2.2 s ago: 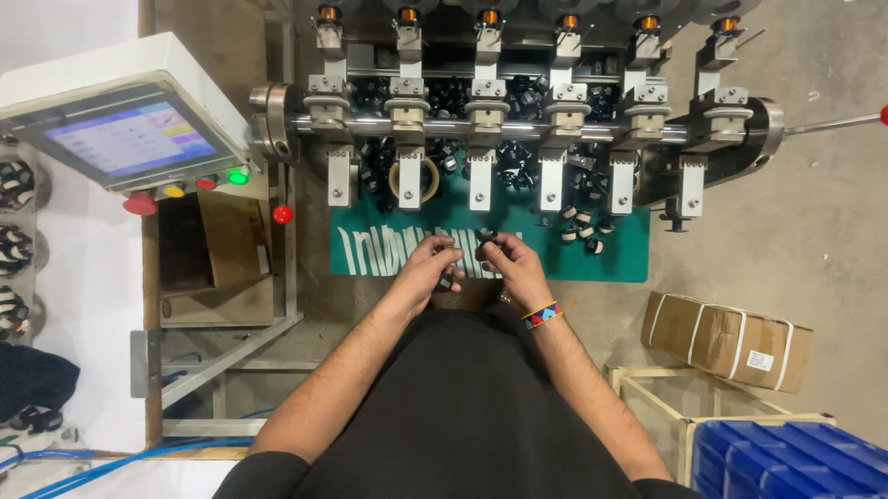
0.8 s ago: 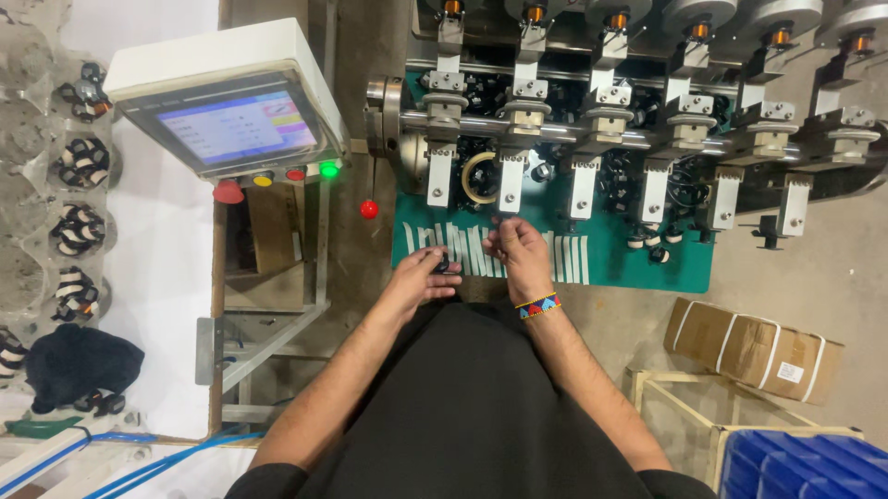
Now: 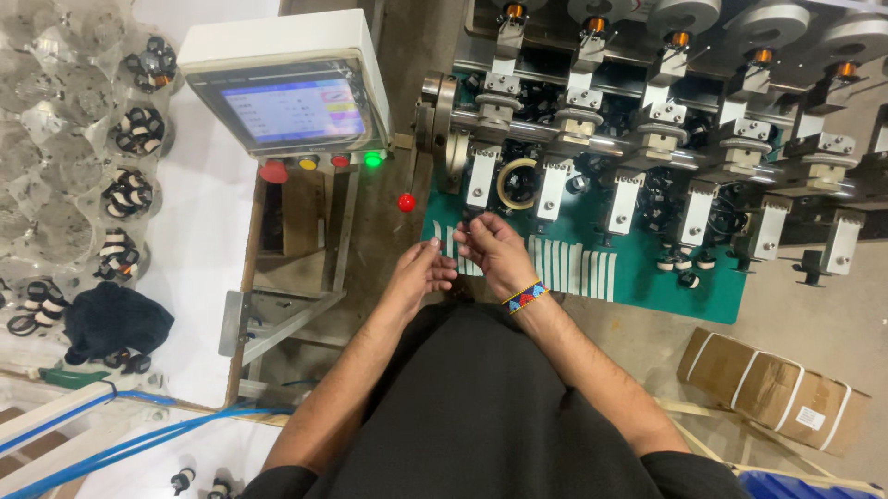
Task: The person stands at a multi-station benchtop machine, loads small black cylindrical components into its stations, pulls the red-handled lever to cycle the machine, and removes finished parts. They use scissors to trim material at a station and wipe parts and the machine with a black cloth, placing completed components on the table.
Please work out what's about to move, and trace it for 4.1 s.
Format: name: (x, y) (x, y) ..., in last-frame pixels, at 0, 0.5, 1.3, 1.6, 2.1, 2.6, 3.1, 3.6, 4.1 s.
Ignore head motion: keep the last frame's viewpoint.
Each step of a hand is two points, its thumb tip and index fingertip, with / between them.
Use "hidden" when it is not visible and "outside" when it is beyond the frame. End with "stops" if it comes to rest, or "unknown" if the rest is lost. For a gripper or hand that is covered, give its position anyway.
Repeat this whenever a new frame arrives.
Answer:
black cloth: (117, 322) (117, 322) (117, 322) (117, 322) (117, 322) (117, 322) (117, 322) (117, 322) (75, 323)
bunch of taped black coils: (685, 265) (685, 265) (668, 257) (666, 264) (651, 268) (654, 257) (657, 255) (598, 277) (498, 259)
left hand: (434, 237)/(446, 245) (446, 282)/(439, 284) (463, 289)/(447, 298) (471, 330)/(461, 356) (474, 339)/(456, 356) (464, 346)/(446, 365) (457, 348)/(440, 365) (338, 305)/(327, 313) (122, 308)/(49, 295)
right hand: (477, 220)/(471, 220) (506, 258)/(514, 238) (642, 253)/(665, 235) (637, 270)/(653, 259) (631, 272)/(643, 251) (632, 266)/(635, 236) (625, 258)/(617, 246) (562, 275)/(559, 275) (463, 254)/(469, 261)

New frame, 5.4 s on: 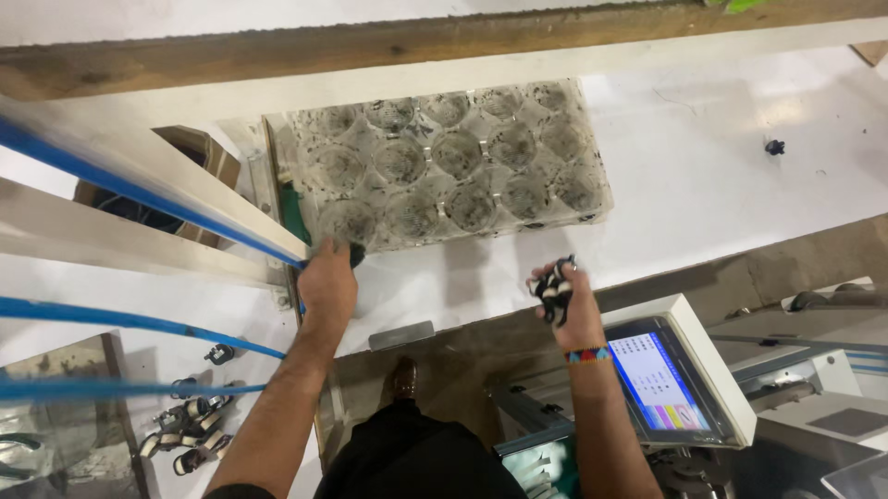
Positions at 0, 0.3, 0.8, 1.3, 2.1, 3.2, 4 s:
black cloth: (347, 255) (361, 275) (408, 373) (435, 343) (541, 464) outside (481, 330)
bunch of taped black coils: (552, 288) (557, 198) (399, 212) stops
left hand: (341, 267)/(344, 247) (359, 294)/(356, 255) (420, 384)/(413, 354) (430, 335)/(413, 288) (524, 421)/(545, 407) outside (479, 343)/(483, 314)
right hand: (569, 267)/(553, 270) (561, 177)/(554, 176) (384, 217)/(387, 192) (446, 328)/(444, 312) (525, 426)/(529, 401) outside outside

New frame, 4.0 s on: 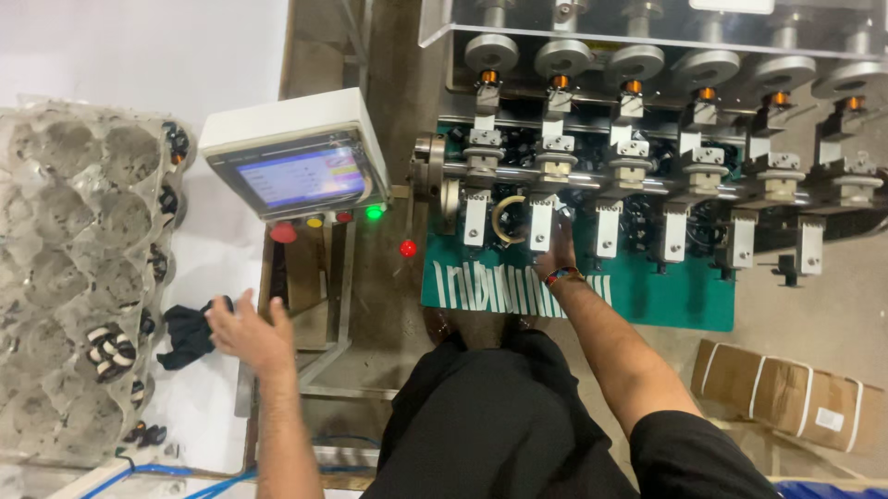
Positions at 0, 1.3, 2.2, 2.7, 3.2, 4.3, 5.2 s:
black cloth: (191, 333) (216, 324) stops
masking tape roll: (513, 219) (722, 363) (706, 365) (683, 353) (697, 353) (679, 357) (680, 364)
strip of masking tape: hidden hidden (670, 335) (674, 312) stops
left hand: (282, 300)/(252, 289) (670, 293)/(669, 284) (660, 315)/(652, 304) (646, 334)/(633, 301) (659, 296)/(654, 290) (635, 328)/(624, 303) (618, 355)/(605, 337)
right hand: (526, 233)/(522, 225) (671, 338)/(649, 355) (655, 340)/(633, 349) (624, 337)/(619, 347) (648, 329)/(627, 342) (619, 342)/(612, 348) (614, 350)/(608, 340)

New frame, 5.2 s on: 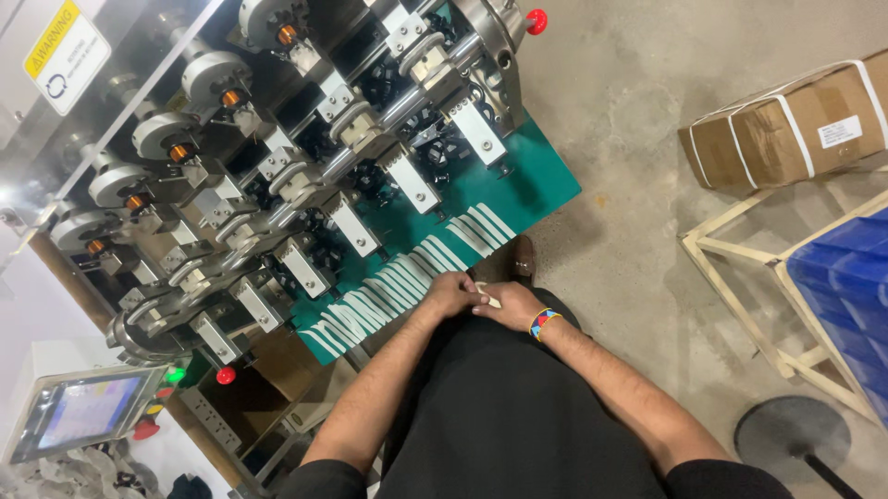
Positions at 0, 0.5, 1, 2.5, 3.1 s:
masking tape roll: (490, 297) (496, 276) (493, 287) (537, 269) (597, 240)
left hand: (490, 287)/(471, 278) (458, 232)/(438, 215) (459, 241)/(448, 241) (499, 197)/(480, 176) (421, 396)/(416, 403)
right hand: (464, 300)/(466, 285) (473, 263)/(490, 274) (472, 271)/(472, 282) (529, 258)/(540, 271) (576, 265)/(576, 251)

